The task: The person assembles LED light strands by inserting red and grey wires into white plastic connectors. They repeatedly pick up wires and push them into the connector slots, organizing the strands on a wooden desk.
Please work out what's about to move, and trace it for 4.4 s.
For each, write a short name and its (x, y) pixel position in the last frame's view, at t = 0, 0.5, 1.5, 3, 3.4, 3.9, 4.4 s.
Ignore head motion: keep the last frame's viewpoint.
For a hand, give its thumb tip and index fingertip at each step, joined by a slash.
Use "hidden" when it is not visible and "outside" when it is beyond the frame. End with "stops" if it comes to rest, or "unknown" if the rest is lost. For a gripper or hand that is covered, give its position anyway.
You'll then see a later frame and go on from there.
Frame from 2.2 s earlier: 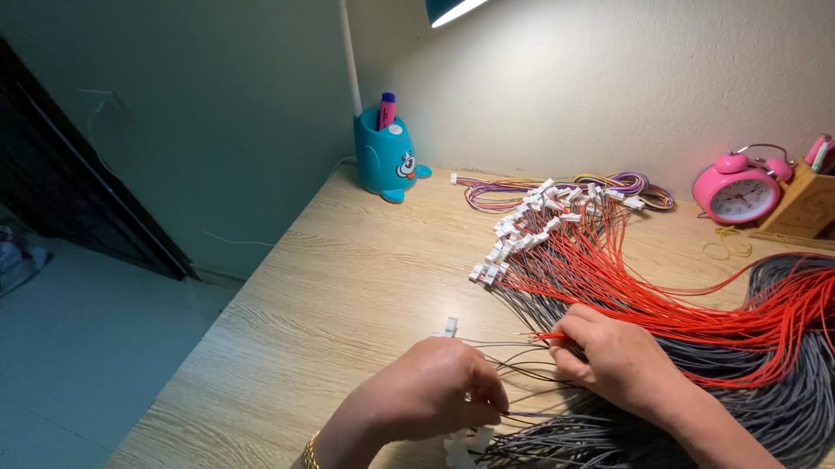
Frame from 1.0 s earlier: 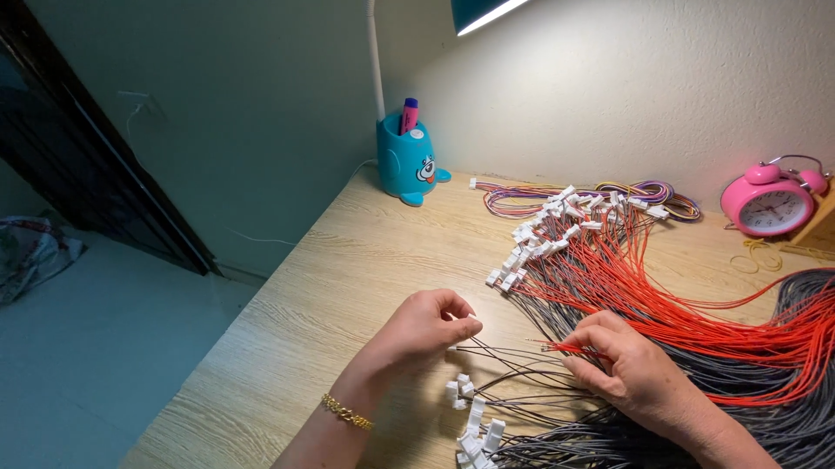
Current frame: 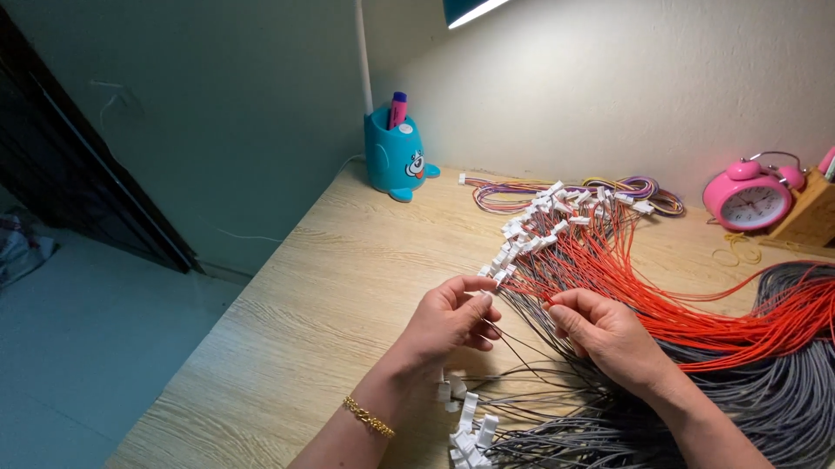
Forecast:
bunch of red wires: (549, 305) (534, 338) (528, 354) (544, 331) (547, 334) (554, 318) (553, 308)
white connector with grey wires: hidden hidden hidden (474, 351) (474, 353) (472, 317) (473, 295)
left hand: (490, 298)/(496, 288) (493, 321)/(505, 311) (462, 372)/(467, 367) (472, 366)/(465, 372) (476, 359)/(476, 345) (488, 359)/(470, 330) (484, 298)/(484, 302)
right hand: (553, 311)/(546, 312) (530, 349)/(522, 349) (531, 366)/(541, 367) (538, 342)/(537, 341) (538, 344)/(543, 348) (545, 327)/(543, 332) (552, 316)/(548, 326)

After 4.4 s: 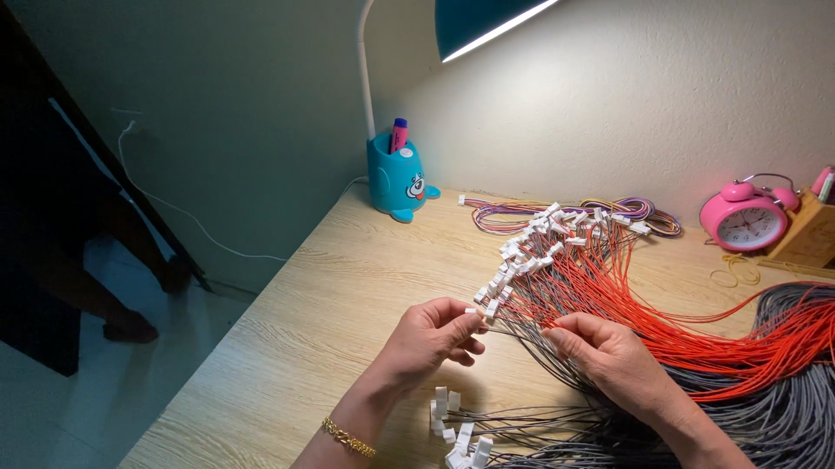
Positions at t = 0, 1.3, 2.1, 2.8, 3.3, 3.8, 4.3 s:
bunch of red wires: (551, 327) (543, 330) (550, 330) (545, 336) (546, 337) (544, 339) (540, 341)
white connector with grey wires: (471, 314) (519, 336) (505, 334) stops
left hand: (481, 317)/(481, 321) (524, 337)/(522, 345) (508, 337)/(513, 320) (507, 339)/(514, 322) (508, 340)/(512, 321) stops
right hand: (550, 335)/(546, 345) (541, 338)/(540, 347) (536, 340)/(541, 344) (531, 345)/(539, 351) (531, 346)/(539, 354) (530, 346)/(532, 349) (528, 349)/(528, 353)

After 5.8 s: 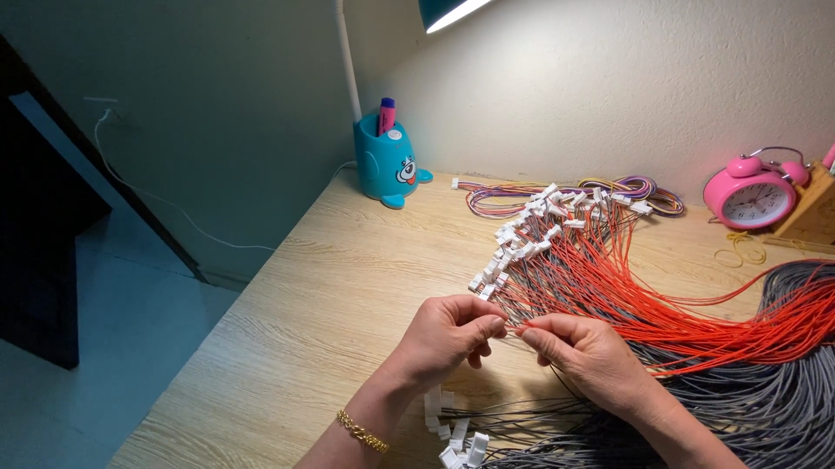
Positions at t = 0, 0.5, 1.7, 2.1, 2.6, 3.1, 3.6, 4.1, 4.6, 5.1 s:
bunch of red wires: (524, 328) (517, 357) (526, 340) (523, 382) (534, 354) (533, 349) (540, 315) (533, 321) (536, 317) (543, 320)
white connector with grey wires: (502, 323) (481, 320) (481, 320) (481, 320) (481, 320) (481, 320) hidden hidden hidden hidden
white connector with grey wires: hidden hidden (454, 351) (445, 361) (445, 382) (457, 344) (502, 320) (508, 327) (496, 313) (498, 316)
left hand: (503, 323)/(505, 323) (467, 368)/(460, 353) (475, 336)/(480, 340) (464, 342)/(462, 352) (455, 363)/(457, 373) (461, 351)/(465, 354) (504, 308)/(509, 297) (510, 320)/(513, 319) (497, 316)/(500, 302) (497, 322)/(498, 308)
right hand: (526, 335)/(518, 342) (515, 363)/(524, 381) (526, 345)/(526, 361) (515, 406)/(521, 402) (530, 367)/(536, 380) (526, 363)/(532, 375) (535, 324)/(540, 336) (529, 332)/(527, 332) stops

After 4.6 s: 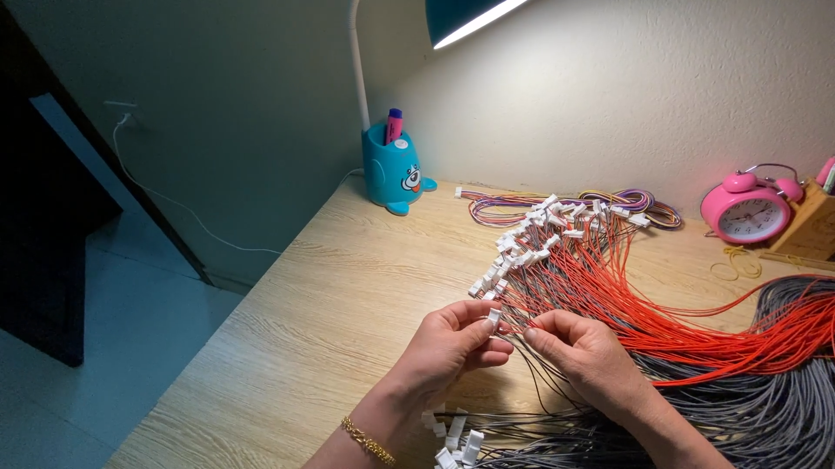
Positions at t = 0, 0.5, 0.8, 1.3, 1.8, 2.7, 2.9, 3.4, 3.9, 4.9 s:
bunch of red wires: (534, 324) (540, 327) (539, 329) (534, 334) (528, 334) (531, 342) (524, 351) (518, 389) (544, 348) (528, 335)
white connector with grey wires: (494, 319) (496, 322) (496, 323) (499, 327) (498, 326) (476, 310) (479, 312) (470, 313) hidden hidden
white connector with grey wires: hidden hidden hidden hidden hidden (439, 404) (439, 404) (442, 394) (469, 322) (509, 335)
left hand: (495, 322)/(498, 308) (494, 327)/(496, 314) (495, 327)/(496, 315) (501, 331)/(500, 317) (499, 330)/(498, 318) (475, 315)/(478, 299) (480, 318)/(485, 301) (469, 317)/(473, 305) (466, 316)/(470, 320) (511, 331)/(512, 331)
right hand: (528, 335)/(530, 346) (527, 336)/(529, 342) (526, 338)/(528, 342) (522, 341)/(524, 343) (516, 344)/(520, 348) (518, 349)/(513, 342) (507, 364)/(509, 361) (510, 405)/(517, 405) (528, 360)/(532, 362) (523, 348)/(518, 350)

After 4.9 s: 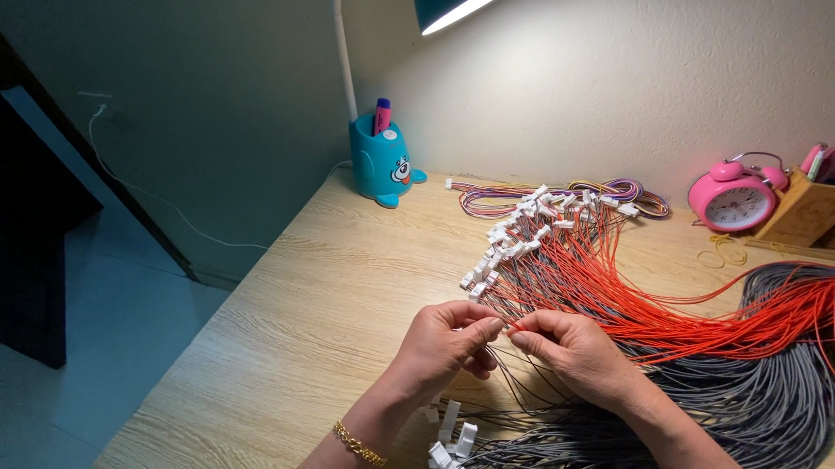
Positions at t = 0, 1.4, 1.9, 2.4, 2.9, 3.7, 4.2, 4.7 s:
bunch of red wires: (519, 326) (519, 328) (519, 332) (520, 335) (516, 314) (517, 388) (526, 346) (516, 337)
white connector with grey wires: (501, 326) (487, 321) (488, 322) (492, 324) (477, 310) (471, 309) stops
white connector with grey wires: hidden hidden hidden hidden hidden (438, 410) (451, 352) (460, 342)
left hand: (503, 322)/(504, 322) (488, 324)/(495, 308) (490, 324)/(497, 307) (495, 326)/(502, 310) (480, 317)/(490, 303) (464, 318)/(472, 308) (470, 324)/(480, 334) (467, 323)/(474, 328)
right hand: (514, 339)/(509, 341) (512, 334)/(516, 347) (511, 336)/(522, 347) (508, 340)/(515, 344) (517, 328)/(511, 317) (509, 403)/(520, 406) (518, 355)/(526, 369) (502, 356)/(499, 344)

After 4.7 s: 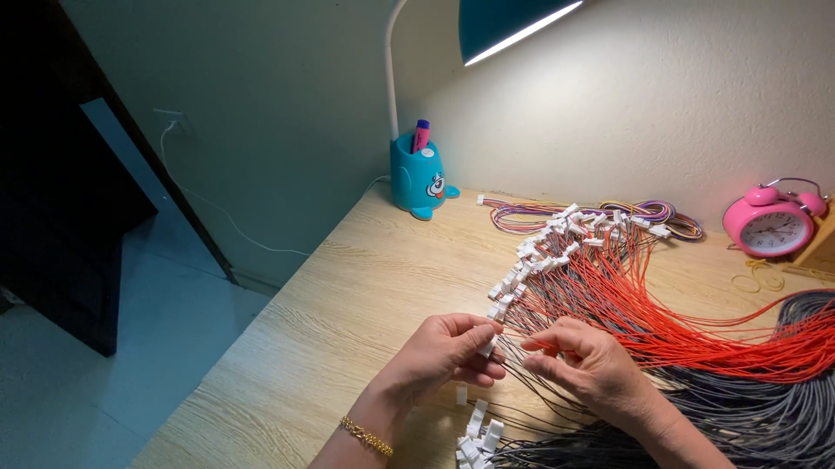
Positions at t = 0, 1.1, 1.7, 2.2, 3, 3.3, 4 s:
bunch of red wires: (541, 347) (540, 339) (543, 328) (540, 329) (544, 332) stops
white connector with grey wires: (488, 347) (488, 325) (507, 329) (523, 328) (508, 324) (512, 324) (516, 328)
left hand: (495, 329)/(502, 335) (492, 355)/(493, 363) (509, 329)/(516, 303) (519, 324)/(526, 316) (513, 327)/(519, 322) (514, 331)/(524, 327) (518, 331)/(514, 326)
right hand: (527, 364)/(524, 352) (533, 347)/(549, 368) (543, 336)/(542, 344) (541, 335)/(532, 340) (539, 338)/(540, 344) (538, 341)/(541, 351) (542, 347)/(548, 353)

